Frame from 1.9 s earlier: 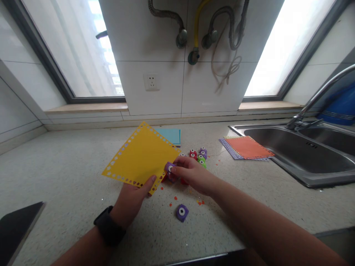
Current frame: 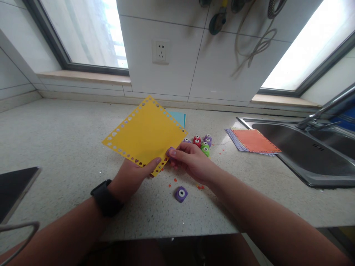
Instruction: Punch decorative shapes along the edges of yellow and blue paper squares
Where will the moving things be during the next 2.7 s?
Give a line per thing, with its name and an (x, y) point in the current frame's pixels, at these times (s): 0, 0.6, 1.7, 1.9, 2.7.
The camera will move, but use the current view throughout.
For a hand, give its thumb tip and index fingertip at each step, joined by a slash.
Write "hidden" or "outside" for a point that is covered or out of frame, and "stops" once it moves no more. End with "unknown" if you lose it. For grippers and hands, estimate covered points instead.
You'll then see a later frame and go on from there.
yellow paper square: (146, 134) (146, 135) (143, 132) (143, 131) (156, 130)
purple craft punch: (171, 153) (171, 154) (183, 145) (179, 159) (175, 175)
left hand: (161, 157)/(160, 146) (162, 159)/(162, 147) (156, 155)/(156, 154) (154, 152)/(155, 152) (155, 149)/(154, 149)
right hand: (168, 151)/(169, 155) (168, 153)/(169, 154) (180, 144)/(181, 146) (177, 162)/(177, 159) (177, 164)/(178, 165)

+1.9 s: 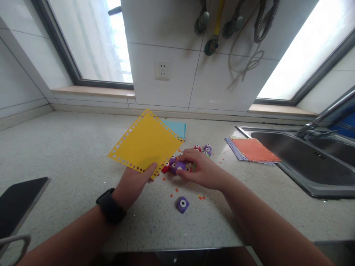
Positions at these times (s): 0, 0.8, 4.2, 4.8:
yellow paper square: (146, 143) (158, 141) (144, 144) (150, 152)
purple craft punch: (180, 168) (176, 185) stops
purple craft punch: hidden hidden (185, 154) (203, 132)
left hand: (156, 162)/(157, 162) (157, 160)/(156, 159) (150, 157)/(143, 173) (155, 165)/(147, 184)
right hand: (178, 172)/(178, 169) (178, 174)/(179, 175) (183, 157)/(184, 154) (207, 135)/(208, 128)

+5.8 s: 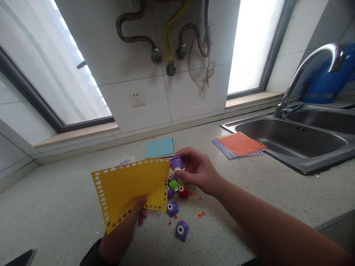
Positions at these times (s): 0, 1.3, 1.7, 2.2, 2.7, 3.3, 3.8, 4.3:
yellow paper square: (132, 190) (137, 179) (136, 190) (137, 188) (138, 189) (138, 187) (137, 186) (134, 186)
purple craft punch: (177, 163) (166, 178) (161, 185) (160, 186) (160, 189) (160, 189) (160, 189) (164, 181)
left hand: (144, 194)/(138, 221) (142, 195)/(139, 208) (144, 199)/(147, 186) (144, 200)/(147, 181) (145, 202)/(146, 183) (145, 202)/(146, 185) (146, 202)/(147, 185) (144, 200)/(145, 184)
right hand: (174, 176)/(177, 159) (164, 178)/(165, 178) (159, 184)/(162, 185) (158, 186)/(161, 191) (157, 187)/(162, 192) (157, 188)/(162, 193) (156, 189)/(159, 191) (161, 178)/(165, 184)

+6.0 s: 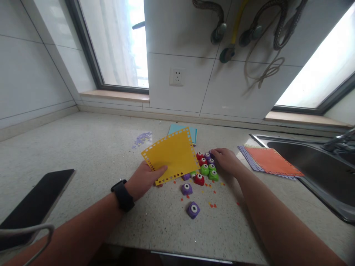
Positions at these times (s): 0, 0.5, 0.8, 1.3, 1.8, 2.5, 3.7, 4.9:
yellow paper square: (171, 155) (171, 156) (171, 155) (155, 144) (156, 145) (155, 144) (151, 145) (152, 148)
red craft punch: (199, 179) (199, 179) (199, 179) (199, 179) (199, 179) (198, 185) (201, 158) (196, 158)
left hand: (169, 168)/(170, 161) (170, 168)/(170, 161) (169, 168)/(170, 161) (159, 158)/(159, 152) (160, 158)/(159, 153) (160, 158)/(159, 152) (161, 161)/(157, 151) (164, 163)/(163, 154)
right hand: (212, 150)/(210, 155) (208, 151)/(205, 152) (208, 150)/(205, 150) (209, 149)/(207, 149) (197, 156)/(194, 156) (200, 191)/(201, 183) (198, 167)/(203, 155) (192, 163)/(192, 157)

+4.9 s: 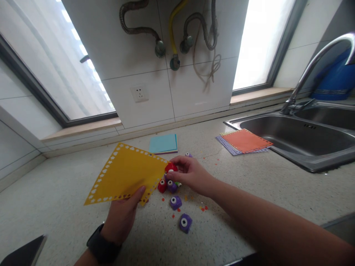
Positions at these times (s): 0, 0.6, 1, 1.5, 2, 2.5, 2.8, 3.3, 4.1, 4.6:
yellow paper square: (126, 174) (137, 172) (139, 171) (139, 171) (138, 171) (138, 171) (138, 170) (139, 170) (137, 170) (136, 169)
red craft punch: (171, 168) (168, 176) (168, 177) (168, 177) (168, 177) (168, 177) (168, 178) (169, 177) (173, 167) (180, 169)
left hand: (143, 184)/(142, 175) (147, 186)/(144, 174) (149, 187)/(146, 175) (150, 187)/(148, 174) (150, 188)/(148, 174) (151, 188)/(149, 174) (151, 188)/(148, 173) (151, 188)/(149, 173) (149, 187)/(148, 175) (145, 184)/(145, 176)
right hand: (165, 176)/(168, 169) (162, 175)/(164, 181) (161, 177)/(163, 183) (160, 177)/(164, 183) (160, 177)/(163, 184) (161, 176)/(164, 184) (161, 177)/(164, 184) (161, 177)/(166, 185) (166, 167)/(170, 171) (175, 174)/(179, 175)

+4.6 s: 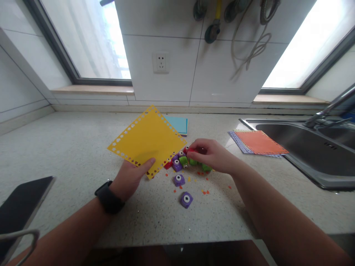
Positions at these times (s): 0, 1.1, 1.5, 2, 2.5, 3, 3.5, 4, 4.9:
yellow paper square: (148, 140) (150, 142) (152, 143) (152, 144) (153, 144) (154, 144) stops
red craft punch: (190, 151) (193, 174) stops
right hand: (187, 155)/(189, 157) (193, 159)/(188, 160) (195, 154)/(189, 155) (191, 155)/(187, 157) stops

